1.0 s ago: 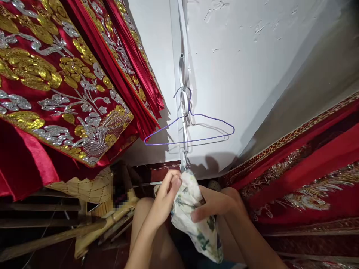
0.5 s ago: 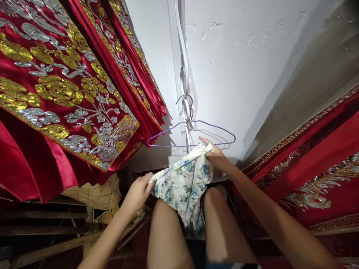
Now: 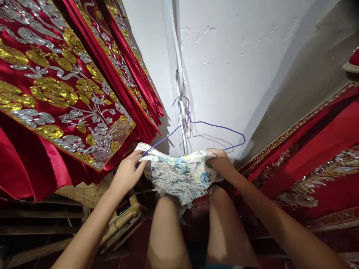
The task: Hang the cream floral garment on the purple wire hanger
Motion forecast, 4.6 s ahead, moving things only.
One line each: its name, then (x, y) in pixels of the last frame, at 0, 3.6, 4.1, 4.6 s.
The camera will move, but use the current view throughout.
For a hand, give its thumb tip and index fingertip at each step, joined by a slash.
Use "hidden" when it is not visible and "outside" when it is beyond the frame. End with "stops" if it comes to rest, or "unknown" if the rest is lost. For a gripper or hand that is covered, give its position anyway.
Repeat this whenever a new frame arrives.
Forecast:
cream floral garment: (178, 173) hidden (177, 183) (168, 177)
purple wire hanger: (192, 133) hidden hidden (183, 131)
right hand: (207, 160)/(210, 163) (218, 220)/(212, 182) (221, 199)/(211, 196) (193, 197)/(195, 199)

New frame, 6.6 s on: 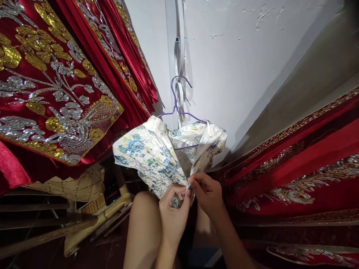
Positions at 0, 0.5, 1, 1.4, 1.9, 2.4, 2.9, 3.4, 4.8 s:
cream floral garment: (170, 157) (174, 155) (171, 159) (172, 156) (185, 159) (185, 160) (179, 154) (185, 157) (189, 181)
left hand: (187, 191)/(188, 195) (188, 192)/(189, 198) (191, 190)/(191, 198) (187, 185)/(187, 190) (184, 129)/(184, 135) (180, 126)/(180, 133) (154, 120)/(157, 126) (139, 169)/(139, 158) (167, 206)/(159, 208)
right hand: (190, 180)/(189, 183) (189, 160)/(186, 163) (185, 131)/(186, 137) (187, 127)/(188, 132) (186, 138)/(184, 141) (185, 137)/(186, 143) (180, 148)/(186, 156) (191, 171)/(197, 182) (201, 157)/(199, 159)

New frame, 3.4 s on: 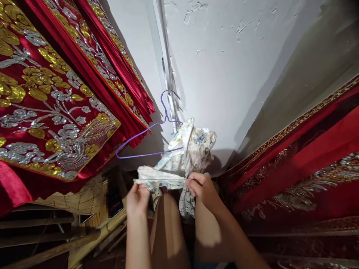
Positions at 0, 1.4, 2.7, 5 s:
cream floral garment: (182, 164) (185, 190) (177, 176) (170, 167)
purple wire hanger: (164, 134) (164, 134) (175, 135) (186, 124)
left hand: (138, 179)/(138, 168) (165, 216)/(158, 219) (142, 146)/(146, 140) (137, 160)/(158, 159)
right hand: (187, 179)/(194, 191) (194, 166)/(191, 168) (202, 155)/(205, 159) (215, 152)/(222, 135)

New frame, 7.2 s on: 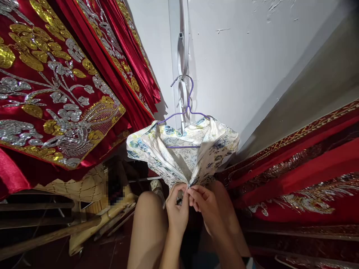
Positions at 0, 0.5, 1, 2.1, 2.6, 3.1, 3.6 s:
cream floral garment: (183, 153) (183, 153) (183, 153) (190, 156) (201, 171) (204, 192) (212, 212)
left hand: (186, 190)/(188, 189) (186, 188)/(188, 190) (187, 190)/(190, 195) (144, 168)/(144, 157) (175, 182)/(179, 188) (208, 182)/(213, 175) (193, 207)/(183, 210)
right hand: (188, 189)/(188, 197) (187, 160)/(190, 164) (192, 142)/(192, 149) (201, 181)/(205, 190) (208, 180)/(208, 182) (206, 200)/(198, 196) (221, 212)/(216, 199)

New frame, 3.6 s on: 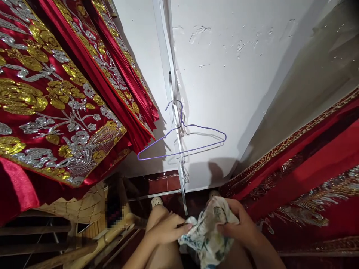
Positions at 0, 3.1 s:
cream floral garment: (210, 230) (184, 181)
left hand: (191, 225)/(182, 230) (139, 148)/(140, 150)
right hand: (217, 229)/(213, 215) (240, 146)/(234, 149)

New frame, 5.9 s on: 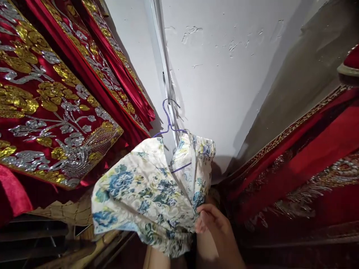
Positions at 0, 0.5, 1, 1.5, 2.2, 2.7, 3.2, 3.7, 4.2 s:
cream floral garment: (160, 191) (165, 182) (170, 179) (170, 179) (173, 168) (170, 169) (164, 169) (167, 165) (175, 171)
right hand: (201, 210)/(197, 213) (185, 202)/(190, 214) (188, 205)/(195, 221) (188, 213)/(199, 227) (189, 213)/(193, 231) (185, 184)/(182, 195) (174, 155)/(168, 162) (172, 162)/(170, 171) (187, 185)/(185, 192)

